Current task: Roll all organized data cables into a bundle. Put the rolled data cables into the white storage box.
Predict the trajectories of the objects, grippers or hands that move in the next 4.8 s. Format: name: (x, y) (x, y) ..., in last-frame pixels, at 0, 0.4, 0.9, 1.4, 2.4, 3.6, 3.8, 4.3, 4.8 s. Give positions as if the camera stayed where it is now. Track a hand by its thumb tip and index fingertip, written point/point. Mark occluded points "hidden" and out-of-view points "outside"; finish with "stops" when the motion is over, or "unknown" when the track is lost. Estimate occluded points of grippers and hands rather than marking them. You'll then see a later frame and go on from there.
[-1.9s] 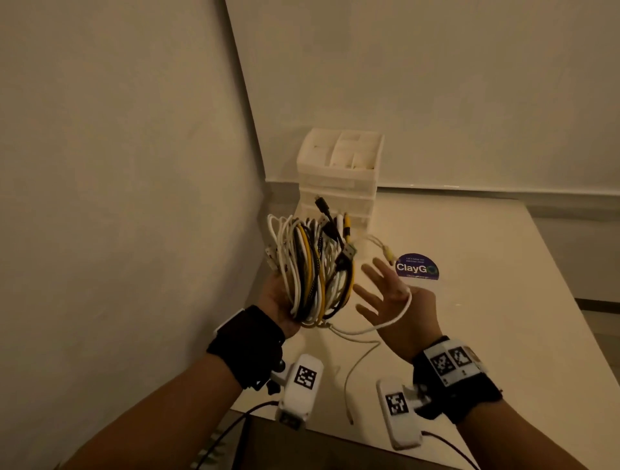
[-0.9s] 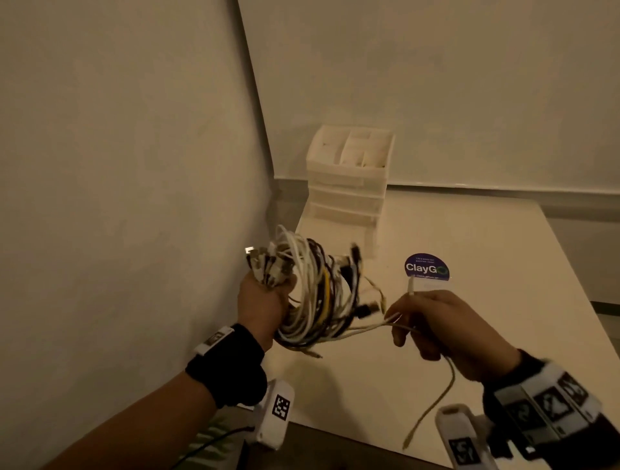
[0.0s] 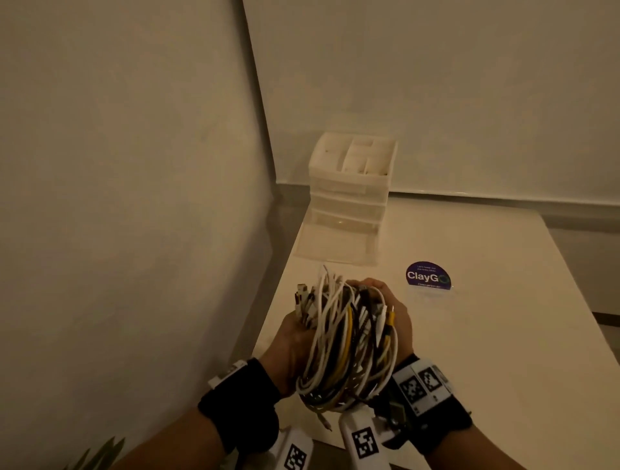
bundle of white, black and yellow data cables: (346, 341) (344, 340) (349, 336) (308, 292) (346, 318) (339, 230) (341, 235) (347, 244) (352, 239)
left hand: (342, 307)/(351, 323) (334, 310)/(338, 305) (338, 310)/(345, 308) (296, 286)/(308, 282) (323, 303)/(314, 286) (328, 217)/(331, 220) (331, 225)/(334, 227) (339, 228)/(341, 236) (345, 219)/(328, 224)
right hand: (353, 296)/(350, 288) (365, 299)/(348, 287) (386, 295)/(357, 298) (394, 414)/(377, 414) (370, 293)/(358, 288) (355, 218)/(344, 220) (353, 224)/(351, 230) (359, 233)/(352, 240) (361, 229)/(376, 239)

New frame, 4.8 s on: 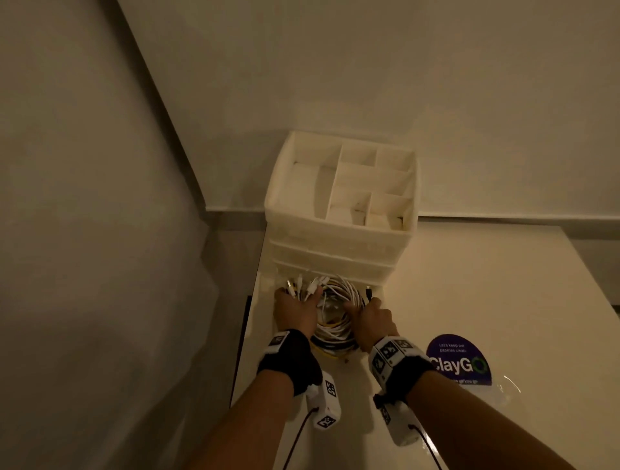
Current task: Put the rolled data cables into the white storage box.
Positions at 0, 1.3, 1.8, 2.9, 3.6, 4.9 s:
bundle of white, black and yellow data cables: (332, 313) (324, 309) (329, 309) (320, 308) (334, 297) (334, 297)
left hand: (321, 288)/(293, 290) (297, 341)/(310, 328) (318, 337)/(313, 317) (279, 281)/(273, 253) (288, 278)/(284, 259) (280, 321)/(284, 273)
right hand: (348, 301)/(369, 309) (347, 362)/(340, 329) (340, 344)/(344, 348) (339, 321)/(328, 291) (375, 300)/(383, 277) (380, 334)/(391, 278)

